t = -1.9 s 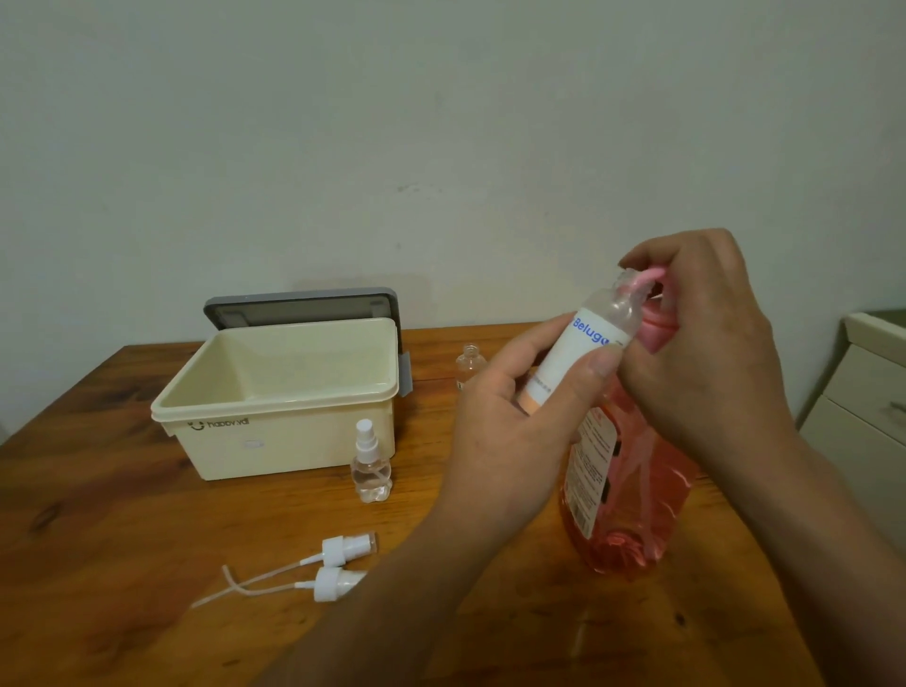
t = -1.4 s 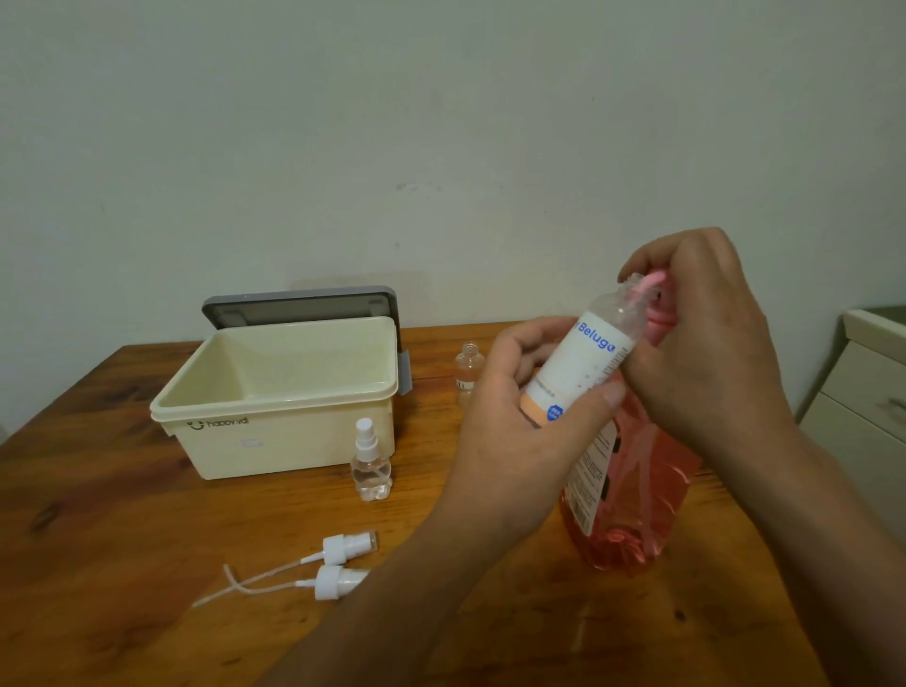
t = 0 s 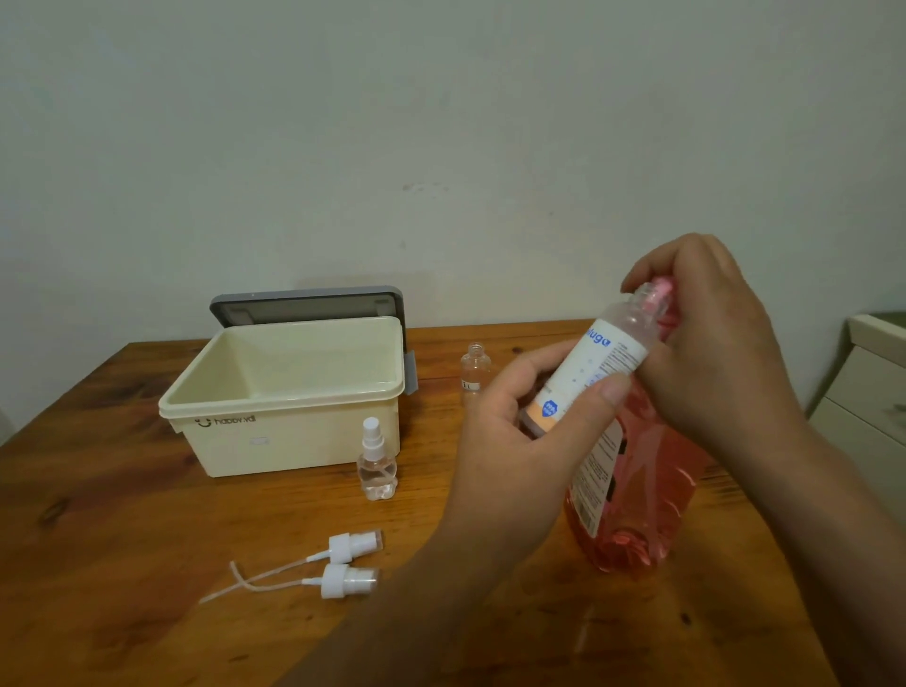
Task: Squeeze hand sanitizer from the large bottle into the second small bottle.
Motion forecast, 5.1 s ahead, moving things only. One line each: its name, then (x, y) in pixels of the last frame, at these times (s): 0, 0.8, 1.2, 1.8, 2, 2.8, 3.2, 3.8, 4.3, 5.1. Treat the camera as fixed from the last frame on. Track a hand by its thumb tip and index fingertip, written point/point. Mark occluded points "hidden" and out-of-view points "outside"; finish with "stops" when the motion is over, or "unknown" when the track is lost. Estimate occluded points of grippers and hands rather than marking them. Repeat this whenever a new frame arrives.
small clear bottle with white label: (590, 367) (592, 362) (587, 367) (589, 365) (593, 362) (594, 367) (593, 368) (593, 368) (591, 369) (562, 358)
left hand: (623, 383)/(603, 341) (613, 360)/(606, 335) (614, 368)/(606, 341) (606, 369)/(603, 341) (610, 367)/(602, 335) (617, 380)/(609, 341) (616, 384)/(608, 346) (615, 387)/(605, 345) (611, 385)/(604, 348) (589, 371)/(570, 323)
right hand: (614, 315)/(630, 290) (616, 312)/(623, 271) (616, 304)/(628, 288) (614, 320)/(629, 277) (613, 323)/(627, 266) (604, 337)/(624, 264) (610, 336)/(620, 269) (611, 343)/(620, 259) (604, 341)/(617, 259) (597, 329)/(611, 263)

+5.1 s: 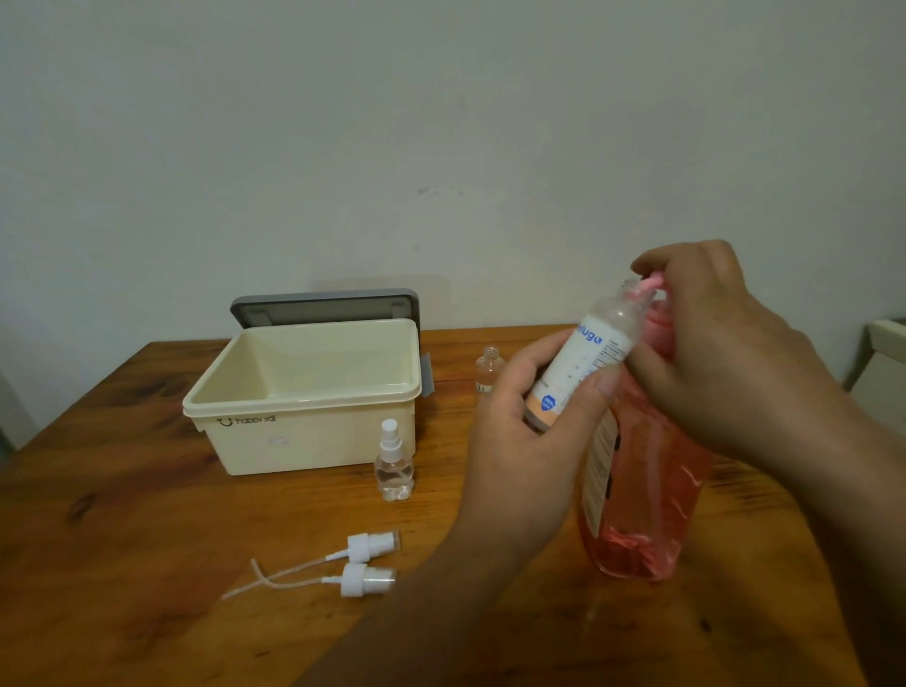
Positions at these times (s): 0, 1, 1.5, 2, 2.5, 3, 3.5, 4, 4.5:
small clear bottle with white label: (585, 363) (599, 372) (601, 372) (603, 374) (603, 374) (602, 375) (606, 376) (607, 372) (604, 366)
left hand: (612, 376)/(593, 328) (624, 385)/(605, 334) (629, 389)/(607, 337) (627, 389)/(608, 337) (627, 390)/(605, 338) (630, 393)/(608, 339) (630, 391)/(610, 341) (633, 390)/(615, 340) (636, 386)/(621, 338)
right hand: (618, 333)/(633, 268) (626, 346)/(645, 287) (628, 350)/(645, 287) (624, 346)/(644, 287) (627, 346)/(648, 284) (631, 343)/(645, 279) (638, 345)/(651, 272) (638, 344)/(651, 272) (631, 338)/(653, 272)

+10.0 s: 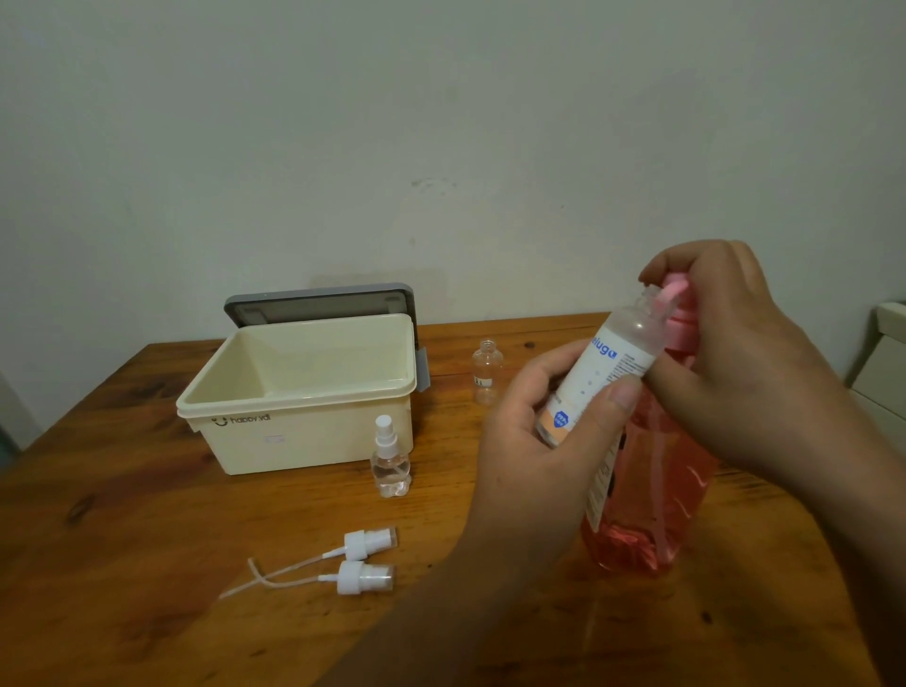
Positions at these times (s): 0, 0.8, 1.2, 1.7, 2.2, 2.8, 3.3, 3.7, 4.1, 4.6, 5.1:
small clear bottle with white label: (599, 371) (600, 367) (600, 367) (600, 367) (603, 366) (605, 362) (605, 363) (605, 363) (565, 363) (507, 390) (447, 416)
left hand: (630, 385)/(610, 337) (628, 385)/(608, 336) (630, 383)/(607, 335) (635, 390)/(613, 334) (636, 385)/(613, 332) (633, 380)/(614, 330) (645, 387)/(621, 331) (646, 391)/(617, 326) (605, 394)/(575, 338) (543, 415)/(518, 359) (472, 435)/(460, 382)
right hand: (631, 338)/(644, 275) (632, 326)/(646, 255) (632, 331)/(643, 263) (630, 331)/(644, 263) (631, 329)/(649, 258) (633, 328)/(648, 258) (633, 334)/(643, 255) (633, 338)/(646, 207) (643, 351)/(637, 214) (604, 315)/(611, 199) (429, 417)/(458, 341)

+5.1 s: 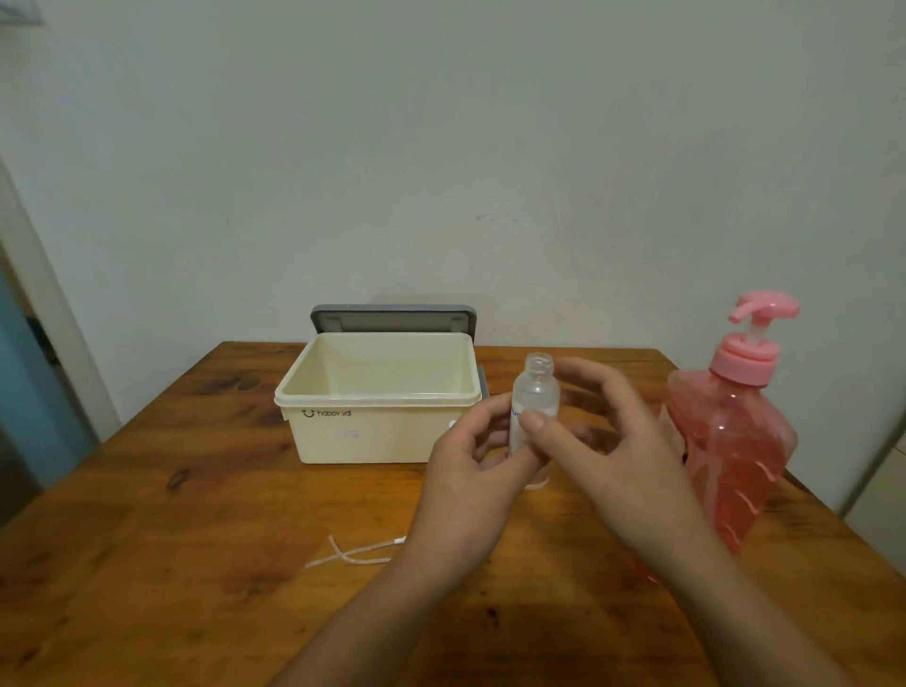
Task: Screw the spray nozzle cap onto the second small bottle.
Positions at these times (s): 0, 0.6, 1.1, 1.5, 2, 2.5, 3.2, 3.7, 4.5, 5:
small clear bottle with white label: (534, 421) (515, 442) (513, 460) (516, 465) (516, 466) (516, 473) (510, 482) (505, 492) (508, 504) (508, 513)
white spray nozzle cap with bent tube: (432, 558) (432, 558) (432, 558) (422, 564) (431, 561) (450, 400) (474, 354) (492, 377) (507, 447) (507, 445)
left hand: (555, 439)/(543, 394) (518, 470)/(509, 418) (478, 534)/(473, 499) (470, 572)/(469, 544) (473, 567)/(474, 547) (437, 377)/(449, 348) (454, 328)/(463, 304) (486, 354)/(495, 333) (504, 434)/(511, 415) (513, 455)/(514, 426)
right hand: (527, 417)/(546, 358) (489, 445)/(495, 412) (496, 463)/(500, 425) (496, 463)/(503, 430) (494, 465)/(502, 436) (492, 471)/(499, 436) (484, 484)/(494, 444) (480, 494)/(487, 452) (486, 502)/(488, 463) (488, 507)/(488, 467)

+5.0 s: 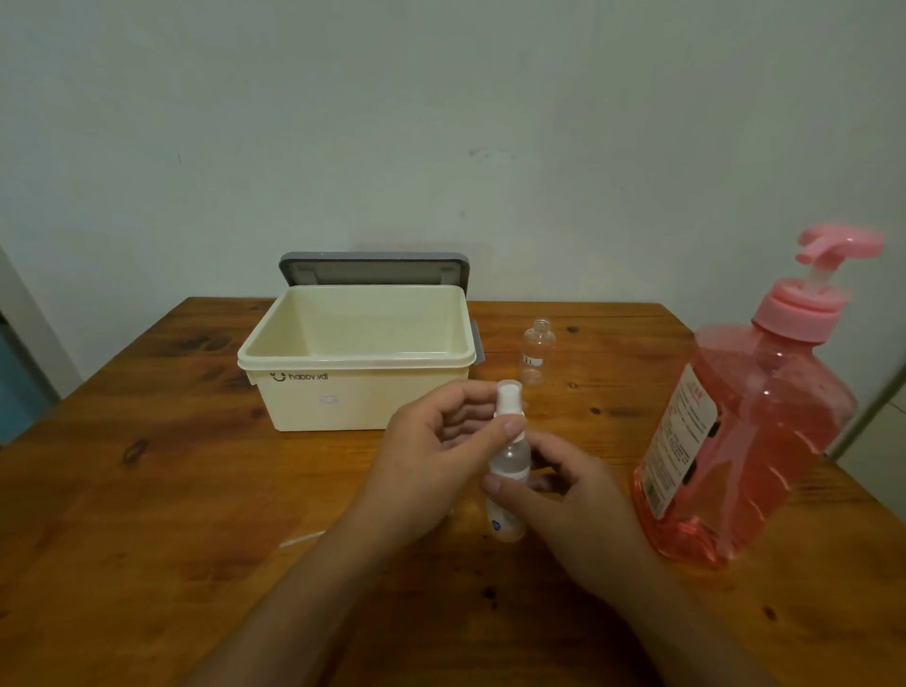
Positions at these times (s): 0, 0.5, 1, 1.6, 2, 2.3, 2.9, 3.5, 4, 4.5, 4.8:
small clear bottle with white label: (508, 487) (504, 493) (502, 497) (499, 498) (499, 496) (497, 498) (397, 426) (376, 429) (374, 430) (384, 415) (384, 415)
white spray nozzle cap with bent tube: (510, 415) (505, 423) (505, 428) (500, 431) (502, 429) (503, 431) (394, 365) (375, 375) (373, 368) (379, 375) (379, 375)
left hand: (516, 426)/(517, 391) (527, 440)/(529, 407) (531, 440)/(539, 396) (538, 445)/(541, 400) (537, 450)/(536, 398) (525, 448)/(533, 408) (421, 369)/(422, 326) (393, 377)/(393, 340) (381, 363)/(378, 329) (571, 327)/(552, 272) (581, 364)/(555, 299)
right hand: (486, 482)/(485, 437) (481, 490)/(481, 442) (479, 492)/(479, 453) (479, 493)/(476, 440) (479, 493)/(476, 430) (482, 499)/(475, 456) (516, 460)/(497, 423) (517, 461)/(497, 429) (511, 459)/(497, 432) (584, 430)/(544, 435) (704, 408)/(650, 410)

